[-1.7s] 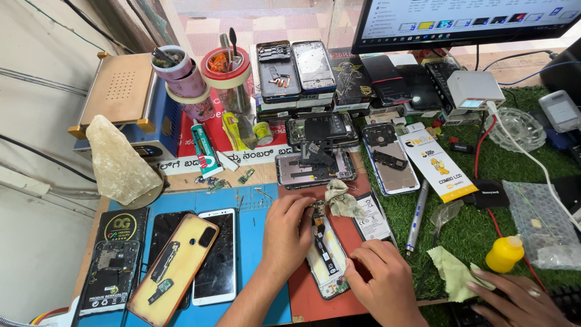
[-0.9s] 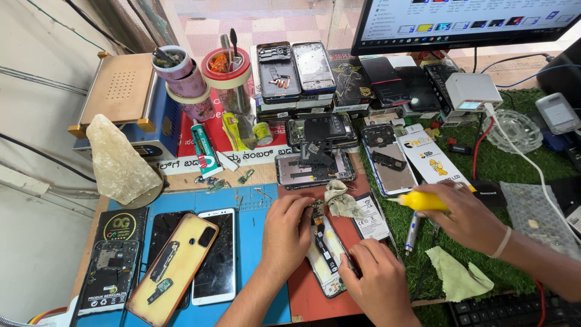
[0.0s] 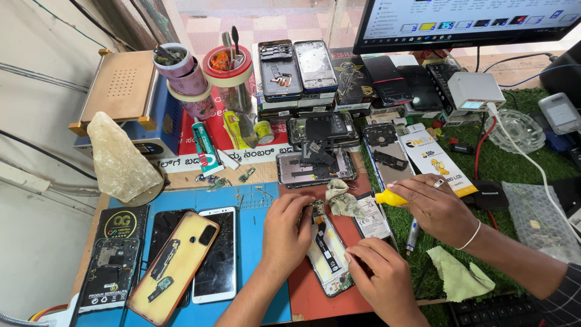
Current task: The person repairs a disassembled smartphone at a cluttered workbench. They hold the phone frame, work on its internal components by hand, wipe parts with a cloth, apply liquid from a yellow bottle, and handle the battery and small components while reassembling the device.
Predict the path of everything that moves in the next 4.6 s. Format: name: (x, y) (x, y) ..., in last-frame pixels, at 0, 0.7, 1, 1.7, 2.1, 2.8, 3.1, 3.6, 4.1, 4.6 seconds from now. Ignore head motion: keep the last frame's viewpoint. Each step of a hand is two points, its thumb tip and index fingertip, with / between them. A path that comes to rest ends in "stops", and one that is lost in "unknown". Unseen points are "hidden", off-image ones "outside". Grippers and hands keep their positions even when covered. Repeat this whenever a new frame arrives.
small green phone circuit board: (315, 208) (313, 207) (314, 207) (312, 207) (309, 209) (324, 231) (324, 227) (322, 223) (294, 209) (306, 207)
left hand: (309, 211)/(311, 200) (307, 211)/(308, 200) (309, 209)/(309, 199) (308, 209)/(307, 200) (308, 210)/(307, 205) (319, 237)/(318, 234) (316, 235)/(313, 230) (316, 229)/(310, 224) (302, 205)/(300, 200) (312, 204)/(307, 199)
right hand: (350, 257)/(352, 250) (352, 261)/(353, 251) (349, 265)/(350, 253) (349, 260)/(353, 256) (346, 259)/(349, 247) (349, 245)/(355, 223) (351, 240)/(355, 225) (337, 238)/(342, 227) (333, 220)/(335, 211) (324, 233)/(321, 215)

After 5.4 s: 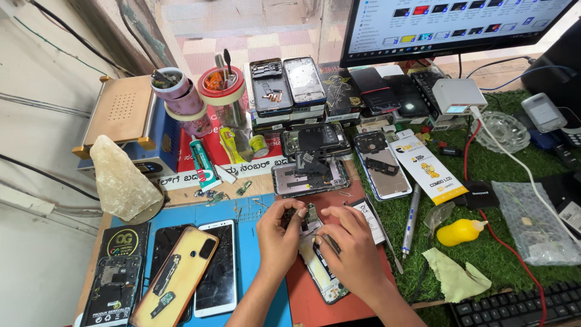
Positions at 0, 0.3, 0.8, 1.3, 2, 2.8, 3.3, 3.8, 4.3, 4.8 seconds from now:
left hand: (302, 210)/(300, 206) (304, 213)/(301, 209) (305, 213)/(299, 210) (305, 218)/(301, 214) (308, 221)/(306, 215) (311, 223)/(304, 212) (314, 225)/(306, 208) (315, 224)/(307, 214) (316, 230)/(310, 217) (307, 220)/(305, 212)
right hand: (320, 240)/(322, 233) (328, 246)/(331, 238) (331, 245)/(333, 238) (331, 247)/(333, 238) (335, 250)/(330, 240) (331, 249)/(329, 242) (329, 249)/(329, 241) (329, 248)/(329, 241) (335, 249)/(329, 237) (340, 252)/(339, 239)

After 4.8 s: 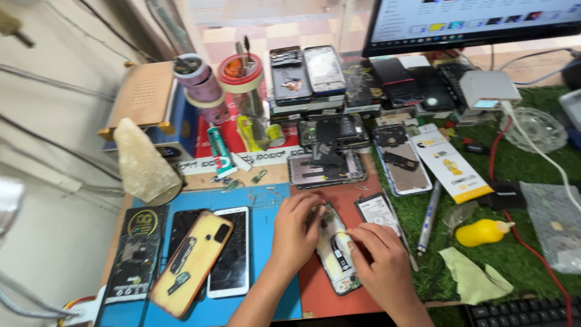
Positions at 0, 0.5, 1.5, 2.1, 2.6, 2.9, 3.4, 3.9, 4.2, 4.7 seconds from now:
left hand: (320, 212)/(318, 204) (307, 210)/(306, 200) (317, 220)/(329, 211) (316, 230)/(329, 214) (336, 252)/(344, 240) (333, 251)/(345, 242) (336, 254)/(349, 245) (340, 258)/(349, 246) (340, 257)/(350, 245) (332, 247)/(347, 232)
right hand: (352, 245)/(352, 232) (353, 244)/(352, 233) (352, 247)/(358, 248) (352, 252)/(360, 250) (362, 275)/(369, 264) (361, 281)/(370, 268) (362, 280)/(368, 267) (355, 281)/(369, 268) (356, 280)/(368, 266) (357, 282)/(365, 263)

